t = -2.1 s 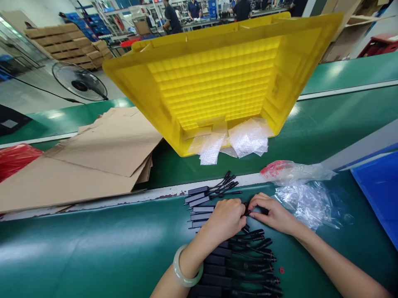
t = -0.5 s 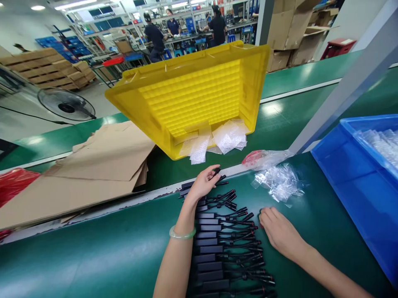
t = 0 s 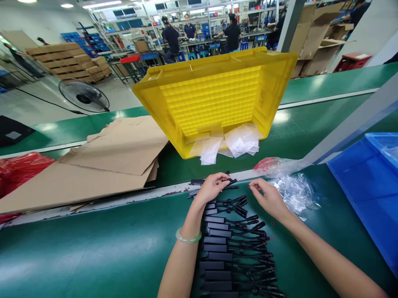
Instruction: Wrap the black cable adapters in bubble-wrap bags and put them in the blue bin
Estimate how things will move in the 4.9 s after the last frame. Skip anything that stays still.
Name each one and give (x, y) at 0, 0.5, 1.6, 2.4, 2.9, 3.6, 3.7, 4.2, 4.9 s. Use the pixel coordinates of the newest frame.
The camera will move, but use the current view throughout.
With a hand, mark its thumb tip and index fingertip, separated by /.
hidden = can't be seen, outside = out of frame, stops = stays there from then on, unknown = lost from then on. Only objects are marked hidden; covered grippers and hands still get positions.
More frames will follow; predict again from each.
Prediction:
left hand: (231, 182)/(230, 181) (229, 182)/(232, 176) (228, 185)/(230, 184) (226, 175)/(227, 174) (230, 180)/(232, 175) (225, 179)/(226, 175) (217, 173)/(218, 169) (204, 168)/(205, 168) (219, 193)/(220, 188)
right hand: (252, 187)/(250, 188) (231, 177)/(228, 178) (273, 207)/(271, 211) (267, 207)/(268, 214) (233, 174)/(232, 175) (241, 181)/(238, 180) (254, 188)/(252, 189) (278, 246)/(266, 236) (285, 238)/(282, 239)

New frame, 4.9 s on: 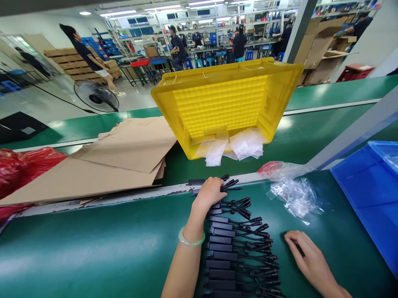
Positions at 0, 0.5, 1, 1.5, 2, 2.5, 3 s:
bunch of black cable adapters: (220, 208) (220, 207) (219, 204) (214, 197) (209, 200) (209, 205) (209, 205)
left hand: (224, 193)/(225, 189) (234, 200)/(232, 195) (230, 205)/(232, 203) (225, 190)/(226, 193) (235, 197)/(235, 191) (240, 217)/(238, 211) (254, 244)/(251, 227)

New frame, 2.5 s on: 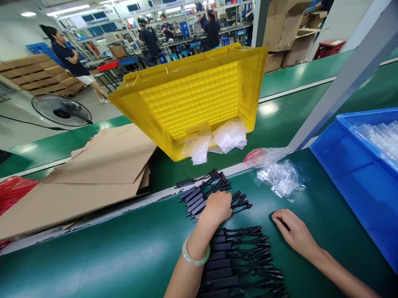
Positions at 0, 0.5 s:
left hand: (229, 208)/(228, 203) (244, 230)/(241, 216)

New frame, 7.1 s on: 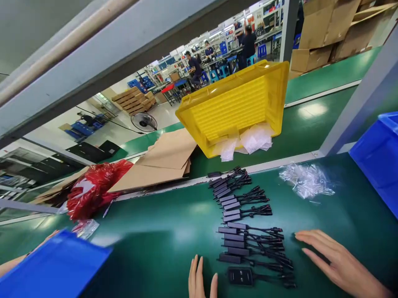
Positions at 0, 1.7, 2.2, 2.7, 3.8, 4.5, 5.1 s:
black cable adapter: (241, 276) (250, 287) (250, 283) (249, 279) (265, 293) (258, 279) (250, 258)
left hand: (207, 269)/(201, 256) (238, 293)/(230, 275) unknown
right hand: (304, 252)/(295, 238) (274, 283)/(272, 288) (271, 263)/(274, 263) outside (280, 293)/(262, 293) (293, 242)/(290, 249) (303, 192)/(300, 187)

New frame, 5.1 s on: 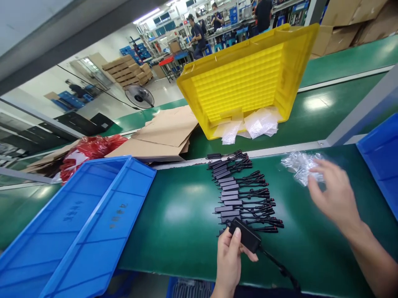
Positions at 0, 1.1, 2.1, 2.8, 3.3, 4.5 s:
black cable adapter: (246, 235) (288, 181) (318, 213) (359, 241) (374, 253) hidden
bubble-wrap bag: hidden (228, 128) (304, 178) (354, 237) (382, 257) hidden
left hand: (240, 226)/(247, 239) (234, 141)/(231, 138) (305, 196)/(308, 200) (366, 276)/(350, 292) outside/(384, 237) unknown
right hand: (308, 178)/(304, 174) (297, 196)/(284, 206) (337, 241)/(326, 241) (373, 248)/(365, 227) outside/(391, 239) unknown

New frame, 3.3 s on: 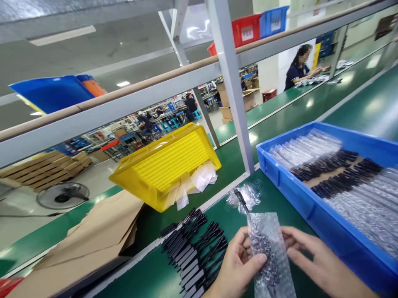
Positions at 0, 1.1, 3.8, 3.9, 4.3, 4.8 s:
black cable adapter: (265, 253) outside (330, 138) stops
bubble-wrap bag: (269, 253) outside (330, 138) stops
left hand: (267, 260)/(264, 237) outside unknown
right hand: (283, 245)/(274, 233) outside (350, 149)/(348, 139) stops

